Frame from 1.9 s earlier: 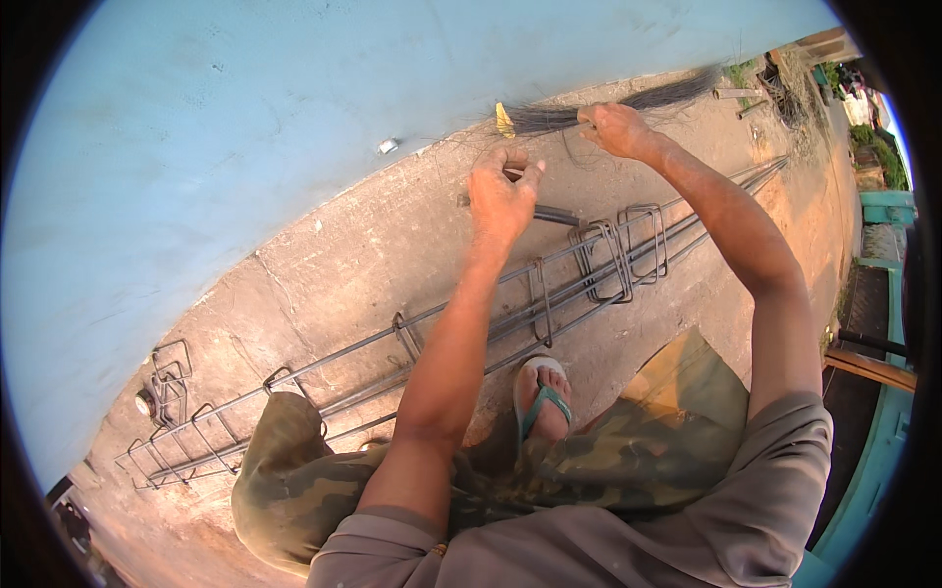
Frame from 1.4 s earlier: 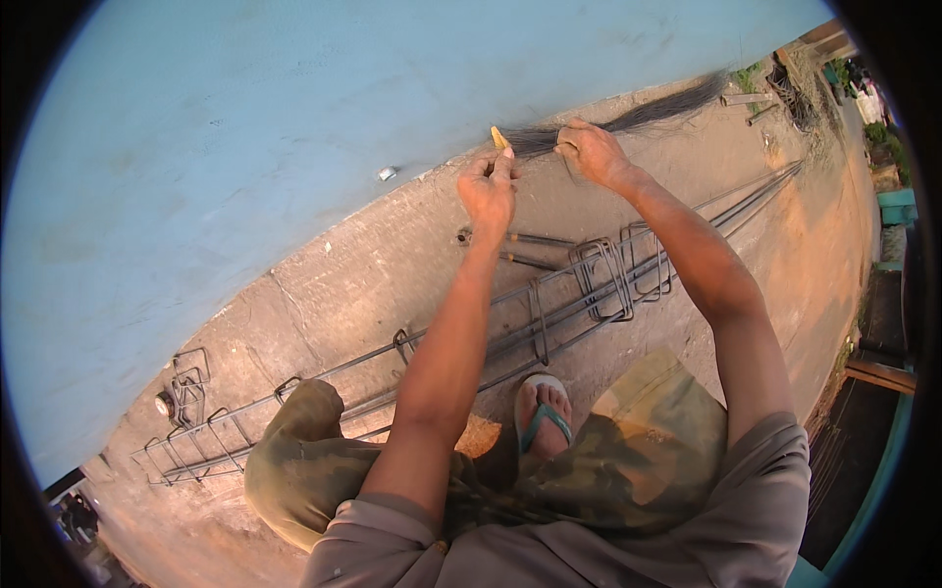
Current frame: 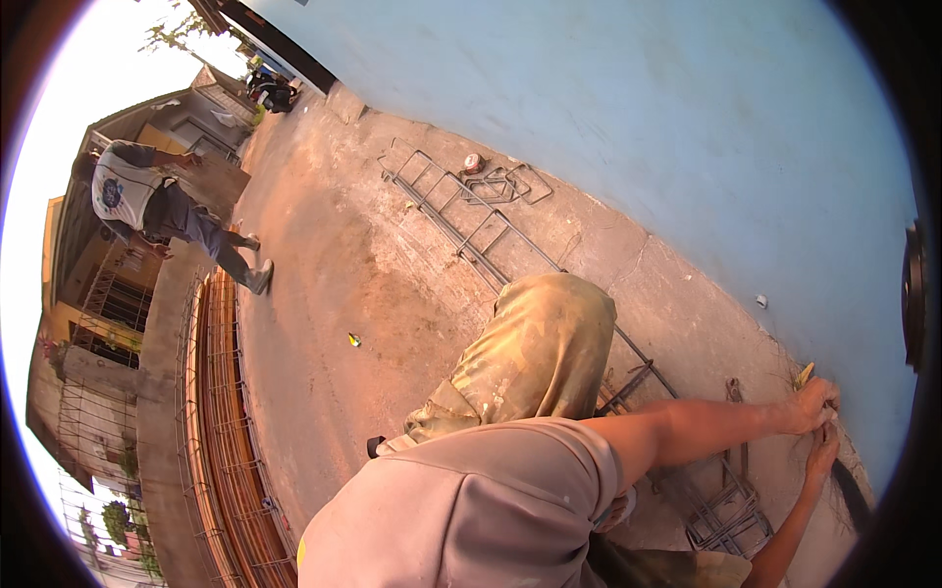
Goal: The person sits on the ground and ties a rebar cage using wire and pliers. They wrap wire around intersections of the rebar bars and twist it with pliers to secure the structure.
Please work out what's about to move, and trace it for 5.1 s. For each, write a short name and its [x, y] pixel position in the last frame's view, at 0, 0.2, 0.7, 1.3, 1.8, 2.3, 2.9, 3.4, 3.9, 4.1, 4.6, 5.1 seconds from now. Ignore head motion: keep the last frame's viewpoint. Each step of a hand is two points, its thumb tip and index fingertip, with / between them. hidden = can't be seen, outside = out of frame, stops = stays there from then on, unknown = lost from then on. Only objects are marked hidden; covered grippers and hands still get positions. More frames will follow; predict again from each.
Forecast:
metal pliers with orange-banded handles: [734, 445] [734, 445] [734, 445] [734, 445] [734, 445] [734, 445] [734, 445] [734, 445] [738, 422] [760, 392] stops
thin strand of tie wire: hidden hidden hidden [750, 204] [579, 180] [761, 495] [681, 481] [677, 487] [650, 533] [630, 532] [675, 503] [675, 501]
long rebar cage with rectangular stirrups: [621, 382] [621, 382] [621, 382] [621, 382] [621, 382] [621, 382] [627, 378] [626, 381] [630, 397] [630, 397] [651, 408] [638, 396]
left hand: [831, 413]/[830, 410] [836, 405]/[838, 404] [836, 374]/[829, 391] [603, 123]/[615, 113] [452, 113]/[450, 108] [809, 426]/[821, 394] [713, 465]/[721, 455] [713, 458]/[716, 450] [726, 403]/[745, 389] [752, 381]/[763, 360] [704, 494]/[718, 468] [731, 476]/[731, 458]
right hand: [823, 425]/[825, 417] [823, 423]/[827, 414] [823, 449]/[826, 444] [873, 448]/[881, 444] [676, 236]/[682, 213] [733, 518]/[752, 502] [651, 482]/[663, 483] [659, 495]/[667, 495] [637, 544]/[648, 532] [617, 544]/[626, 534] [678, 511]/[679, 503] [678, 499]/[668, 505]

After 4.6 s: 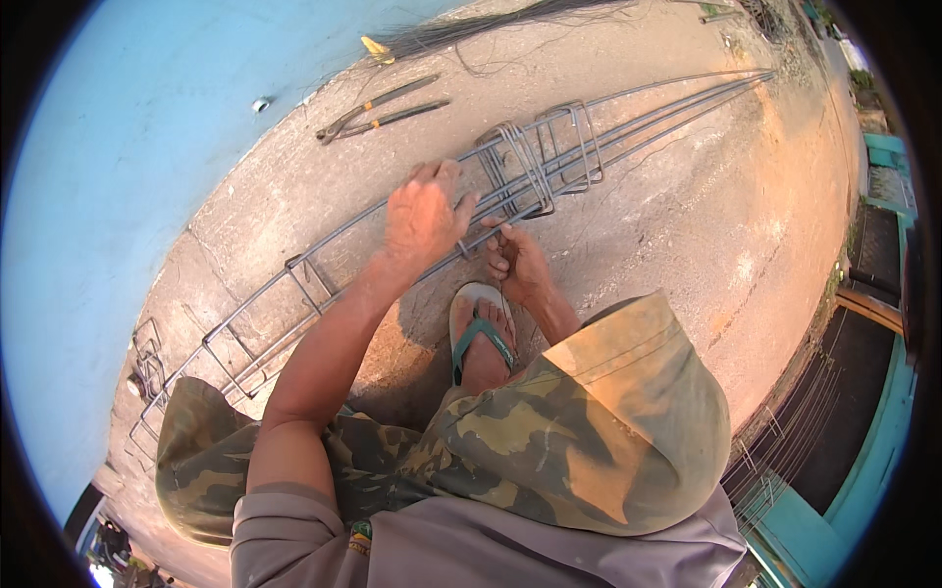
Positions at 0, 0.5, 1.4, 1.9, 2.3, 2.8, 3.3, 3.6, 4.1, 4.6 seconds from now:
thin strand of tie wire: [489, 232] [486, 231] [484, 249] [469, 253] [469, 254] [470, 250] [467, 259] stops
long rebar cage with rectangular stirrups: [346, 268] [334, 278] [321, 298] stops
left hand: [478, 201]/[451, 179] [476, 156]/[453, 154] [479, 260]/[461, 258] [468, 258]/[456, 227] [467, 260]/[466, 238] [472, 269]/[472, 256] [465, 274]/[454, 257] [460, 265]/[450, 245] [448, 248]/[438, 236] [455, 272]/[451, 255]
right hand: [500, 229]/[490, 227] [485, 228]/[490, 240] [510, 237]/[495, 237] [479, 245]/[471, 237] [476, 260]/[470, 256] [471, 261]/[469, 256] [471, 263]/[468, 257] [471, 263]/[471, 258] stops

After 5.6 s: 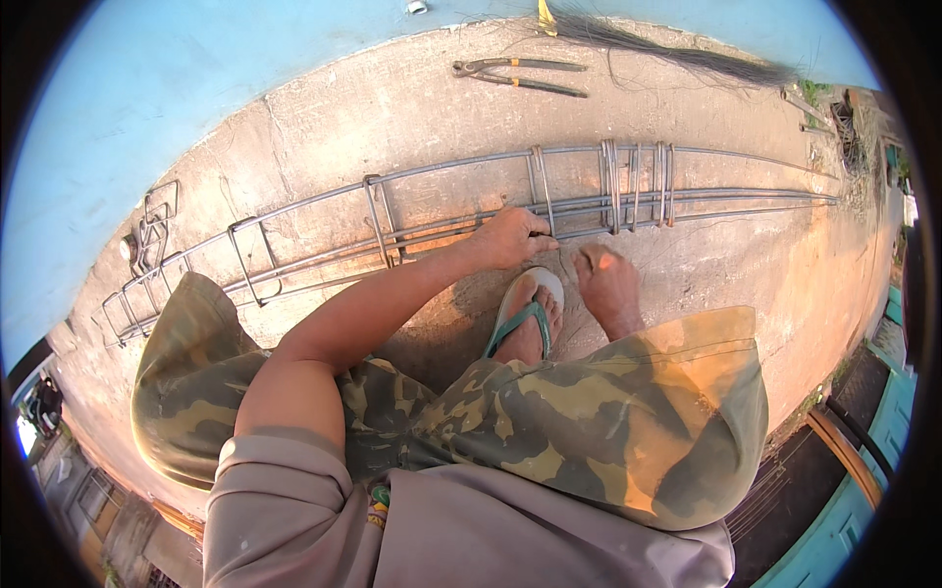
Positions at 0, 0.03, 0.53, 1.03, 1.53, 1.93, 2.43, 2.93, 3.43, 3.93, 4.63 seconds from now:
metal pliers with orange-banded handles: [515, 72] [515, 72] [518, 81] [619, 220] [607, 285] [604, 287] [582, 303] [577, 315] [580, 309] stops
left hand: [551, 248]/[543, 242] [551, 248]/[543, 242] [552, 251]/[545, 246] [562, 232]/[547, 248] [563, 235]/[545, 247] [563, 235]/[544, 244] [555, 235]/[540, 240] [578, 311]/[587, 303] [574, 321]/[589, 310] [579, 317]/[589, 308] [593, 315]/[599, 309]
right hand: [577, 255]/[581, 253] [585, 236]/[589, 232] [565, 92]/[552, 70] [634, 292]/[619, 265] [636, 333]/[632, 289] [639, 324]/[634, 311] [589, 342]/[593, 331] [595, 335]/[582, 349] [581, 362]/[576, 355] [577, 345]/[593, 328] [577, 348]/[585, 345]

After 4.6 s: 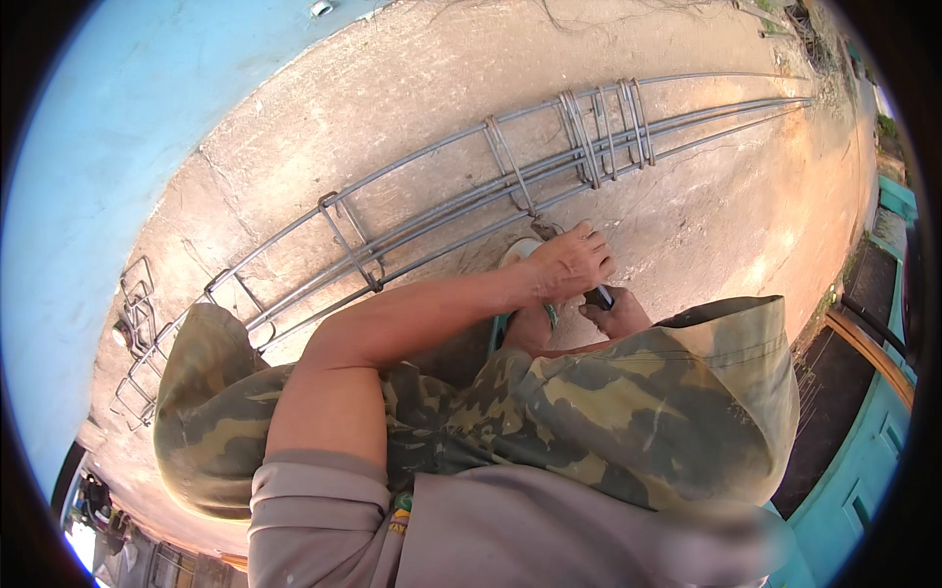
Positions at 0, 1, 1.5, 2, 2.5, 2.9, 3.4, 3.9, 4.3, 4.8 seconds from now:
metal pliers with orange-banded handles: [580, 270] [592, 277] [612, 263] [577, 102] [615, 88] [683, 55] [517, 34] stops
thin strand of tie wire: hidden hidden hidden hidden hidden hidden outside [281, 61] [253, 163] [394, 248]
left hand: [594, 276]/[599, 269] [580, 286]/[576, 274] [614, 273]/[608, 266] [585, 82]/[549, 56] [555, 78]/[555, 85] [393, 20]/[414, 23] outside [186, 201]/[184, 193] [168, 264]/[166, 260] [80, 361]/[102, 383]
right hand: [586, 311]/[593, 306] [605, 337]/[592, 315] [620, 294]/[623, 259] [583, 151]/[618, 129] [608, 131]/[594, 117] [688, 69]/[660, 42] outside outside outside/[591, 11] [800, 246]/[793, 246]

